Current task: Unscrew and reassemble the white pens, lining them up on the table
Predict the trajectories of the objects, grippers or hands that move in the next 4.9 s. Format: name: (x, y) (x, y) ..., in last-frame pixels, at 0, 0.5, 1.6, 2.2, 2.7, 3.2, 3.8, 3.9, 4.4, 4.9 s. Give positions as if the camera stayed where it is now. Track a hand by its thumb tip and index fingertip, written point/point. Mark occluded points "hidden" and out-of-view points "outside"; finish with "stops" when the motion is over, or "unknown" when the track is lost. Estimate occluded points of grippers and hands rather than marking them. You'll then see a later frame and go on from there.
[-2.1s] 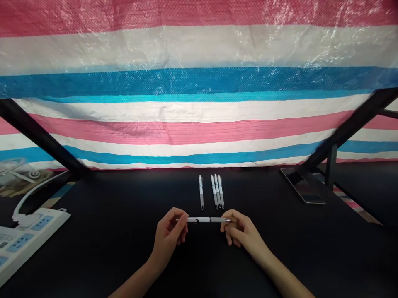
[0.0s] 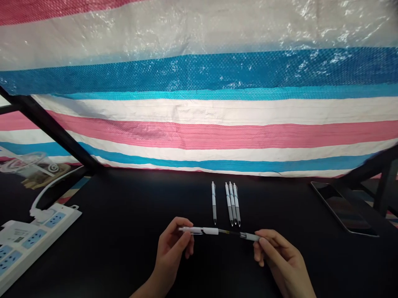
white pen with gray grip: (219, 232) (222, 240) (220, 246) (219, 246) (213, 225) (216, 221) (211, 229) (212, 228) (209, 222) (210, 197)
left hand: (191, 230)/(194, 231) (198, 234)/(200, 236) (206, 241)/(201, 245) (206, 239)/(202, 242) (207, 208)/(206, 208) (216, 212)/(219, 206) (213, 210)/(209, 191) (213, 210)/(209, 193) (210, 205)/(204, 190) (216, 189)/(213, 175)
right hand: (261, 238)/(254, 235) (250, 243)/(245, 242) (247, 250)/(243, 241) (240, 257)/(239, 270) (221, 251)/(227, 278) (221, 242)/(218, 276) (224, 234)/(212, 253) (225, 234)/(212, 254) (224, 235)/(213, 254) (223, 246)/(225, 257)

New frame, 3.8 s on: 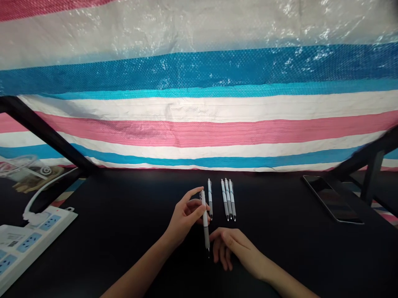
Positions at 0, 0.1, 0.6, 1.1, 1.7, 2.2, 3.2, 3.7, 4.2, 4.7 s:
white pen with gray grip: (206, 223) (207, 223) (204, 218) (205, 194) (207, 199) stops
white pen with gray grip: (225, 199) (225, 199) (225, 199) (225, 199) (225, 205) (233, 232) (218, 237) (217, 234) (217, 233) (217, 225)
left hand: (208, 206)/(204, 188) (208, 206)/(204, 190) (205, 201)/(200, 187) (211, 186)/(208, 173) (208, 225)/(205, 209) (213, 245)/(211, 217) (202, 229)/(199, 245) (200, 227)/(198, 242) (200, 226)/(198, 240) (191, 217)/(189, 233)
right hand: (219, 228)/(207, 247) (219, 228)/(208, 248) (218, 229)/(209, 248) (218, 239)/(220, 250) (227, 226)/(222, 229) (256, 221)/(260, 230) (238, 233)/(236, 252) (242, 227)/(242, 254) (240, 226)/(238, 247) (254, 225)/(254, 228)

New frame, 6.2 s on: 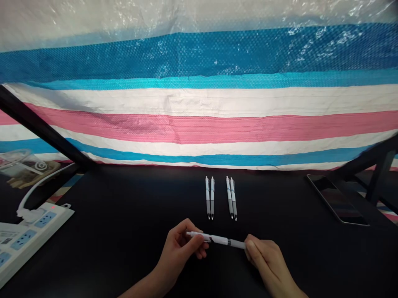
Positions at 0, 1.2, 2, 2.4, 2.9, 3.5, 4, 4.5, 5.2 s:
white pen with gray grip: (220, 240) (214, 234) (201, 233) (201, 238) (201, 238) (199, 232) (202, 200) stops
white pen with gray grip: (229, 197) (229, 197) (229, 197) (229, 197) (229, 197) (229, 197) (229, 197) (232, 208) (219, 238)
left hand: (205, 232)/(201, 239) (199, 223)/(197, 235) (202, 220)/(201, 207) (204, 218)/(199, 201) (202, 217)/(197, 203) (203, 213)/(200, 197) (205, 191)/(200, 180) (205, 235)/(206, 218) (206, 233)/(207, 235)
right hand: (247, 240)/(253, 268) (235, 246)/(232, 249) (225, 242)/(215, 245) (225, 243)/(215, 247) (223, 246)/(216, 253) (223, 248)/(217, 256) (236, 233)/(219, 221) (235, 238)/(225, 236) (241, 234)/(228, 239)

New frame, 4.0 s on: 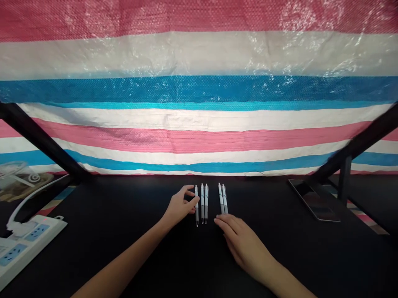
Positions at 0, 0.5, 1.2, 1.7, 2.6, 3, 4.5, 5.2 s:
white pen with gray grip: (221, 202) (223, 210) (212, 237) (210, 237) (209, 236) (210, 235) (209, 243) (208, 239)
left hand: (200, 197)/(195, 187) (200, 236)/(200, 221) (200, 233)/(202, 237) (199, 231)/(199, 237) (197, 234)/(199, 237) (195, 231)/(197, 235) (199, 236)/(198, 242) (197, 234)/(197, 239)
right hand: (227, 233)/(213, 223) (226, 237)/(218, 236) (231, 232)/(220, 240) (226, 240)/(219, 238) (228, 235)/(225, 240) (229, 236)/(229, 239) (229, 248)/(227, 254) (231, 240)/(225, 238)

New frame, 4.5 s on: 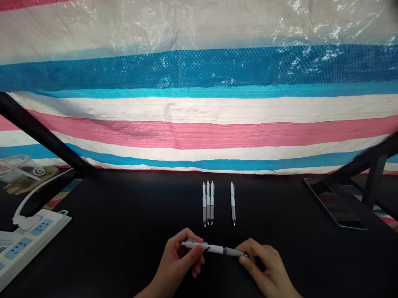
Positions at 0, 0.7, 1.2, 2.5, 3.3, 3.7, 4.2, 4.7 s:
white pen with gray grip: (215, 249) (214, 244) (213, 247) (202, 248) (199, 245) (197, 222) (201, 204) (201, 204)
white pen with gray grip: (233, 204) (233, 204) (233, 204) (233, 204) (233, 204) (233, 204) (233, 204) (240, 229)
left hand: (205, 242)/(202, 247) (202, 238)/(202, 243) (203, 237)/(203, 242) (203, 229)/(196, 211) (200, 225)/(192, 208) (198, 207)/(193, 190) (201, 204)/(198, 188) (203, 244)/(203, 223)
right hand: (238, 256)/(235, 262) (240, 247)/(233, 244) (236, 251)/(235, 267) (229, 255)/(220, 249) (228, 255)/(221, 252) (228, 255)/(221, 251) (249, 239)/(223, 220) (261, 243)/(258, 240)

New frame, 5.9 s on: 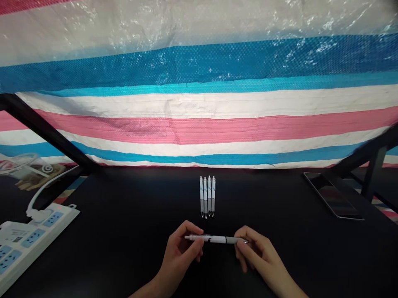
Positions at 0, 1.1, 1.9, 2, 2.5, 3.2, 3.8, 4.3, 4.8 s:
white pen with gray grip: (217, 239) (214, 234) (216, 231) (214, 234) (213, 236) (213, 240) (202, 231) (200, 239) (198, 233)
left hand: (205, 237)/(202, 237) (198, 233)/(198, 232) (194, 229)/(195, 230) (198, 232)/(198, 232) (197, 235)/(199, 234) (200, 235)/(199, 236) (199, 224)/(202, 213) (200, 224)/(194, 205) (198, 219)/(189, 199)
right hand: (235, 236)/(234, 248) (237, 232)/(238, 243) (246, 234)/(246, 236) (239, 238)/(236, 236) (239, 236)/(236, 241) (235, 240)/(242, 267) (226, 250)/(217, 246) (224, 254)/(217, 245) (225, 253)/(218, 246)

